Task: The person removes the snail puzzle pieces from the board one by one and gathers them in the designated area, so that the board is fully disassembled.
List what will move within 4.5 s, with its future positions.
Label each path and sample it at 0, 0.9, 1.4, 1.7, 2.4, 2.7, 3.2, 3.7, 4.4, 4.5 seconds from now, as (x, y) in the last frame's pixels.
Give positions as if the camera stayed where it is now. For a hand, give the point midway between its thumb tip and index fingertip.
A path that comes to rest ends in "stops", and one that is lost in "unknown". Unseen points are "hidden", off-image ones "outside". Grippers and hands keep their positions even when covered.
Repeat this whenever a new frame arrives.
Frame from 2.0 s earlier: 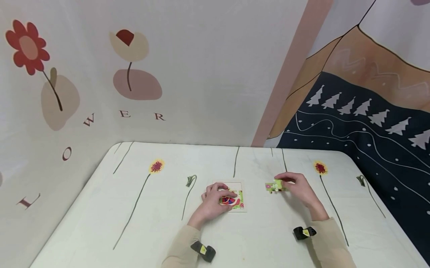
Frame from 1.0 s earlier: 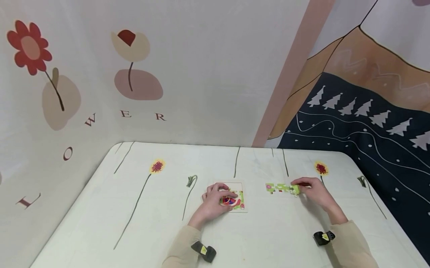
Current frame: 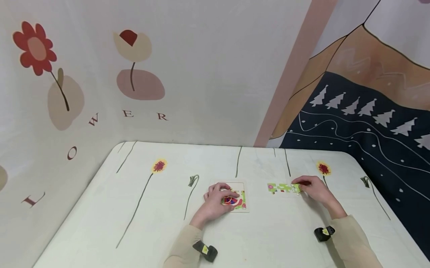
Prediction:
right hand: (290, 186) (291, 185) (292, 185) (289, 184) (275, 183) (271, 183) (259, 185) (244, 189) (240, 192) (240, 193)

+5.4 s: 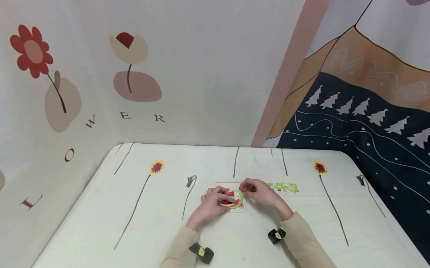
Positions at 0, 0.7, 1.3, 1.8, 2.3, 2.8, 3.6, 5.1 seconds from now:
green and white edge puzzle piece with red tab: (239, 195) (239, 195) (241, 194) (248, 194) (255, 195) (265, 197) (283, 197) (296, 197)
right hand: (237, 193) (236, 192) (241, 190) (247, 190) (254, 192) (264, 193) (281, 193) (295, 194)

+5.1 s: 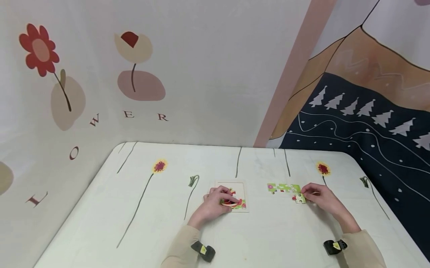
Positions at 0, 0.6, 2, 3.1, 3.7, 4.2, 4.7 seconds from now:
left hand: (229, 207) (229, 207) (229, 207) (225, 206) (220, 207) stops
right hand: (298, 194) (298, 195) (298, 196) (289, 188) (271, 187) (258, 187) (244, 187)

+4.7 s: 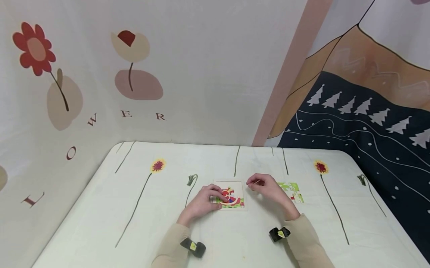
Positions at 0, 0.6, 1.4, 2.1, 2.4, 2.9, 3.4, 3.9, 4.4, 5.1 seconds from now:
red and yellow snail-shell puzzle piece: (230, 194) (230, 194) (230, 194) (230, 194) (230, 193) (230, 192) (234, 192) (241, 191) (249, 193) (263, 195)
right hand: (243, 186) (235, 186) (229, 190) (228, 190) (228, 190) (228, 189) (233, 188) (240, 188) (248, 188) (261, 192)

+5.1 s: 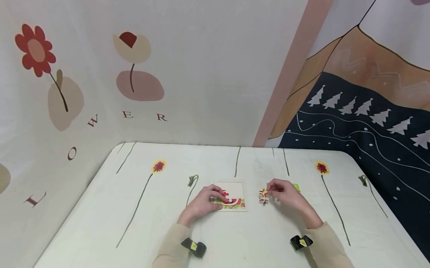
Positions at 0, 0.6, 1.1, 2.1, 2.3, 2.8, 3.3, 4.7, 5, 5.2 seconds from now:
red and yellow snail-shell puzzle piece: (264, 196) (273, 196) (280, 196) (287, 198) (287, 197) (287, 198) (286, 198) hidden hidden hidden
right hand: (262, 192) (271, 192) (278, 192) (284, 193) (283, 193) (283, 195) (284, 195) (261, 189) (253, 189) (248, 189)

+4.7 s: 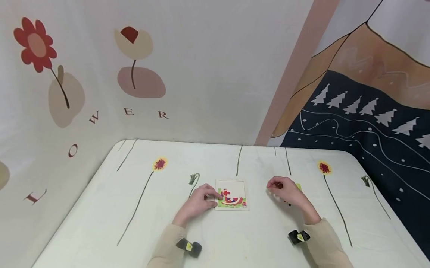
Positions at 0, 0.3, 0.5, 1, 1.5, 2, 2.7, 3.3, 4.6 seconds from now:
red and green edge puzzle piece: (224, 193) (224, 193) (224, 193) (224, 193) (224, 193) (224, 193) (224, 193) (225, 192) (243, 192)
right hand: (263, 188) (255, 188) (249, 189) (236, 190) (227, 190) (221, 192) (221, 190) (223, 189) (241, 189)

